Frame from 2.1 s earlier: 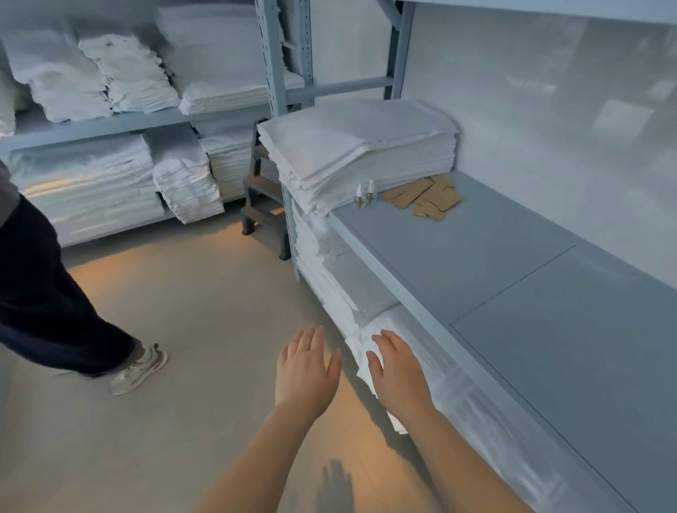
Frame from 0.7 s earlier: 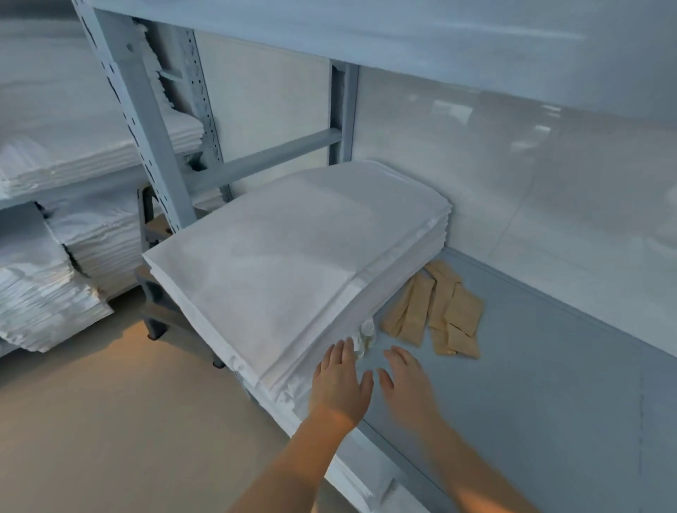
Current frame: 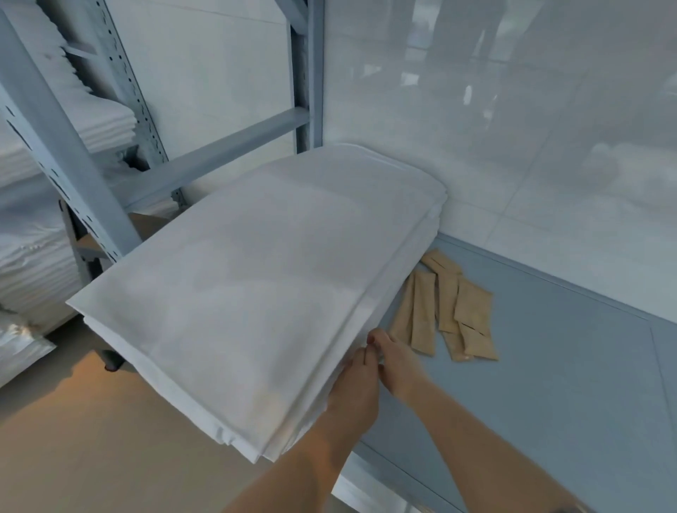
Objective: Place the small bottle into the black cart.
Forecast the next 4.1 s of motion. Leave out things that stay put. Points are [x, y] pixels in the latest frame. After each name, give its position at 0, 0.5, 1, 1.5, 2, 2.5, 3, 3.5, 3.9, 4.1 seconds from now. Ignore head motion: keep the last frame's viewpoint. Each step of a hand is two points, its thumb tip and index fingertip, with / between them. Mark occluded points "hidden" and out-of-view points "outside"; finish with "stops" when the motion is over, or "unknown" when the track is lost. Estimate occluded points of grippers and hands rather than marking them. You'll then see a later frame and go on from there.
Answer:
small clear bottle with white cap: [387, 371] [401, 367] [643, 505] outside hidden hidden hidden hidden hidden hidden
small clear bottle with white cap: [399, 361] [414, 365] outside outside hidden hidden hidden hidden hidden hidden
left hand: [367, 381]/[371, 337] [395, 383]/[400, 344] outside/[664, 470] outside unknown
right hand: [380, 362]/[369, 346] [410, 376]/[411, 342] outside outside unknown

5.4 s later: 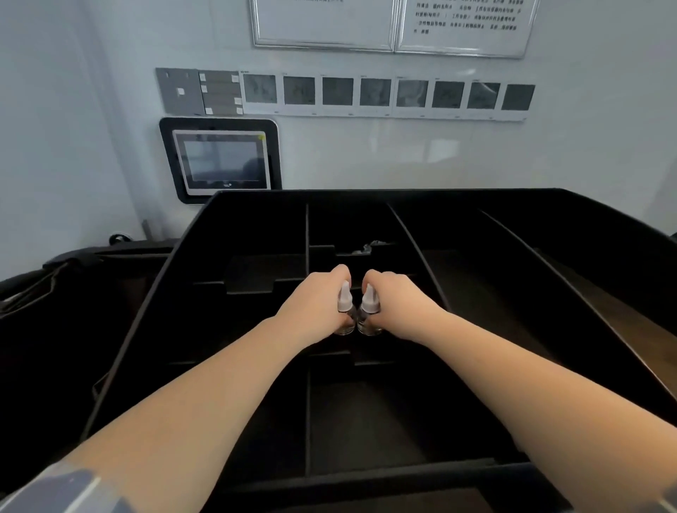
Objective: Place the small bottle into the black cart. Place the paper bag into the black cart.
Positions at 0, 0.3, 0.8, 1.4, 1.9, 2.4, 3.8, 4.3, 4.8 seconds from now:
small clear bottle with white cap: [369, 310] [371, 309] [372, 306] [372, 307] [372, 291] [372, 291] hidden hidden hidden
left hand: [347, 303]/[346, 291] [355, 320]/[350, 279] [345, 310]/[340, 286] [345, 294]/[333, 271] [312, 295]/[294, 265] outside unknown
right hand: [366, 319]/[364, 292] [369, 322]/[367, 283] [376, 314]/[384, 284] [375, 314]/[386, 280] [348, 294]/[362, 262] outside unknown

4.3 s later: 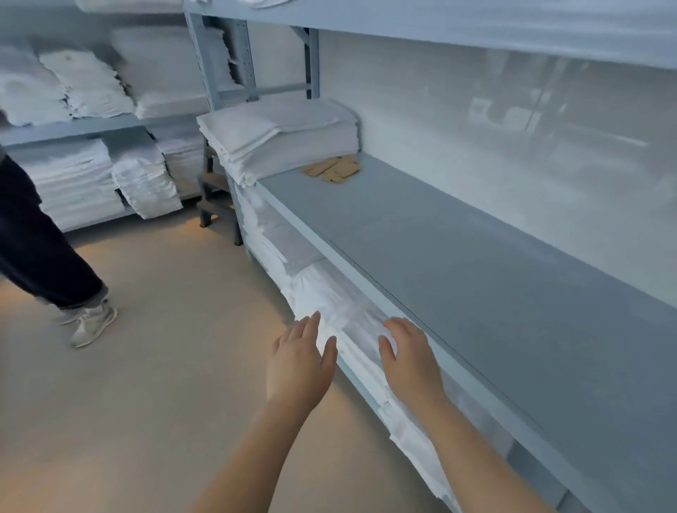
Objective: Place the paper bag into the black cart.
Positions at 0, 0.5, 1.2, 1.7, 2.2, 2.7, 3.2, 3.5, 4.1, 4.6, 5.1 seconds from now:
pair of long brown paper bags: [320, 166] [320, 166] [320, 166] [320, 166] [320, 166] [320, 166] [320, 165] [327, 175] [326, 182] [308, 194] [302, 196]
pair of flat narrow brown paper bags: hidden [334, 169] [334, 169] [334, 169] [334, 169] [334, 169] [334, 169] [338, 182] [336, 188] [314, 200] [305, 194]
pile of small brown paper packets: [344, 169] [344, 169] [344, 169] [344, 169] [344, 169] [344, 169] [338, 170] [348, 183] [343, 188] [316, 197] [301, 188]
left hand: [330, 335]/[317, 311] [276, 261]/[263, 249] [238, 186]/[233, 177] [277, 162]/[277, 156] [289, 148]/[291, 144] [288, 146]/[293, 144] [320, 155]/[324, 149] [329, 161]/[332, 154] [327, 168]/[330, 161] [308, 180]/[313, 172] [293, 188]/[297, 179]
right hand: [384, 335]/[383, 320] [313, 257]/[312, 250] [263, 194]/[266, 191] [295, 173]/[300, 172] [304, 157]/[311, 157] [300, 156]/[308, 157] [331, 156]/[338, 154] [338, 157]/[346, 155] [334, 164]/[342, 162] [316, 175]/[326, 173] [303, 178]/[316, 174]

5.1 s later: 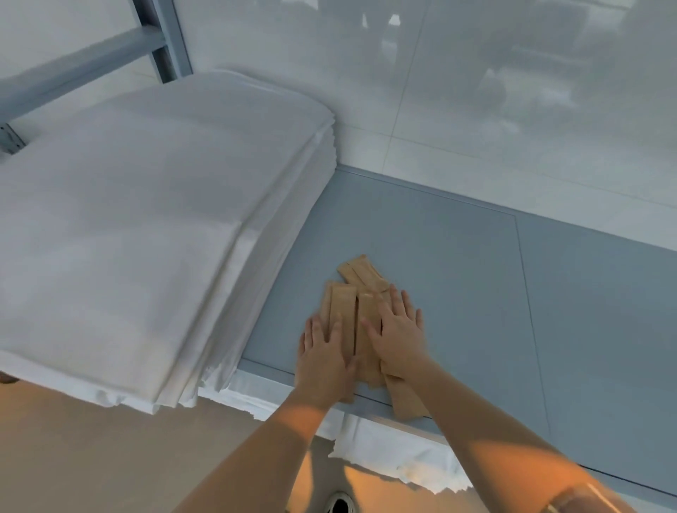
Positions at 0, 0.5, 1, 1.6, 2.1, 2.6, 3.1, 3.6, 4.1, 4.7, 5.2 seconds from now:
pair of long brown paper bags: [340, 328] [336, 320] [319, 303] [314, 301] [311, 294] [313, 275] [346, 247] [483, 314] outside outside hidden
pair of flat narrow brown paper bags: [368, 336] [361, 320] [347, 310] [338, 305] [340, 288] [353, 279] [415, 268] [523, 375] outside outside hidden
pile of small brown paper packets: [396, 354] [396, 328] [396, 328] [396, 328] [396, 328] [396, 328] [396, 328] [396, 328] [396, 328] hidden hidden
left hand: [357, 349]/[335, 314] [341, 349]/[340, 317] [322, 343]/[318, 311] [302, 349]/[308, 306] [297, 340]/[304, 288] [309, 318]/[309, 285] [336, 304]/[340, 265] [462, 366]/[484, 325] outside outside unknown
right hand: [364, 316]/[375, 288] [347, 340]/[366, 311] [343, 338]/[349, 308] [342, 324]/[346, 298] [332, 301]/[350, 265] [357, 271]/[350, 262] [417, 268]/[414, 265] [546, 380]/[542, 384] outside unknown

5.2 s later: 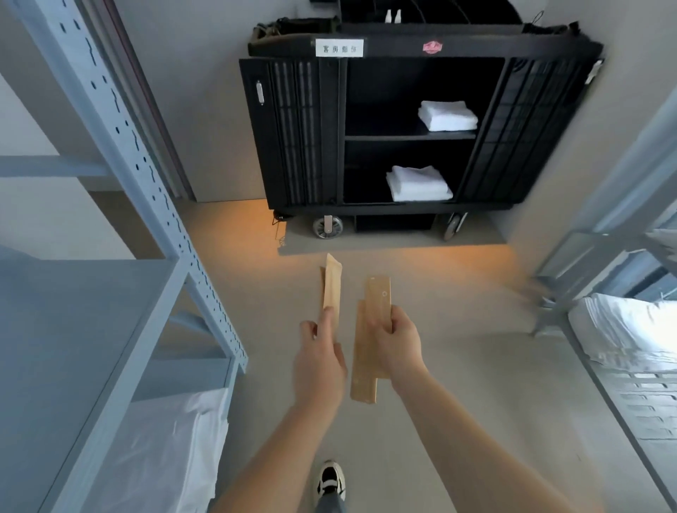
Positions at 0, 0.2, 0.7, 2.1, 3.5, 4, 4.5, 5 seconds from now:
pair of long brown paper bags: [331, 291] [344, 221] [390, 160] outside outside stops
pair of flat narrow brown paper bags: [371, 336] [376, 261] [408, 184] [404, 17] [357, 25] [357, 22] [354, 29] [363, 29]
left hand: [331, 343]/[330, 308] [343, 259]/[341, 232] [388, 183]/[392, 179] [382, 15]/[382, 13] outside stops
right hand: [375, 321]/[374, 324] [382, 252]/[378, 250] [414, 178]/[411, 175] [407, 19]/[407, 19] [366, 21]/[363, 22] [362, 12]/[359, 16] [360, 30]/[359, 31] outside

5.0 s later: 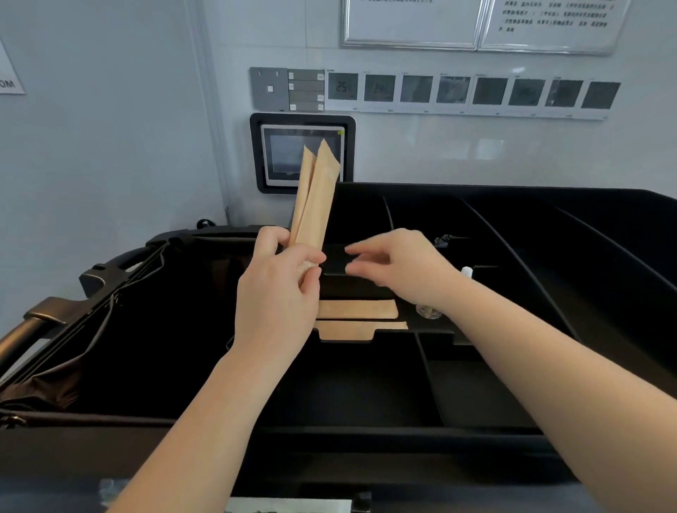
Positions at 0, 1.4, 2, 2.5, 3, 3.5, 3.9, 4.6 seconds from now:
pair of long brown paper bags: [314, 204] outside [575, 340] [601, 356] [592, 362] [647, 372] hidden hidden
left hand: [315, 269]/[316, 259] [674, 291]/[644, 253] [580, 311]/[573, 282] [622, 299]/[609, 262] [612, 309]/[600, 275] [617, 321]/[603, 289] [568, 346]/[543, 307] unknown
right hand: [348, 266]/[343, 244] outside [561, 333]/[564, 325] [596, 334]/[622, 336] [600, 362]/[628, 361] [663, 319]/[637, 289] [634, 332]/[600, 289] outside

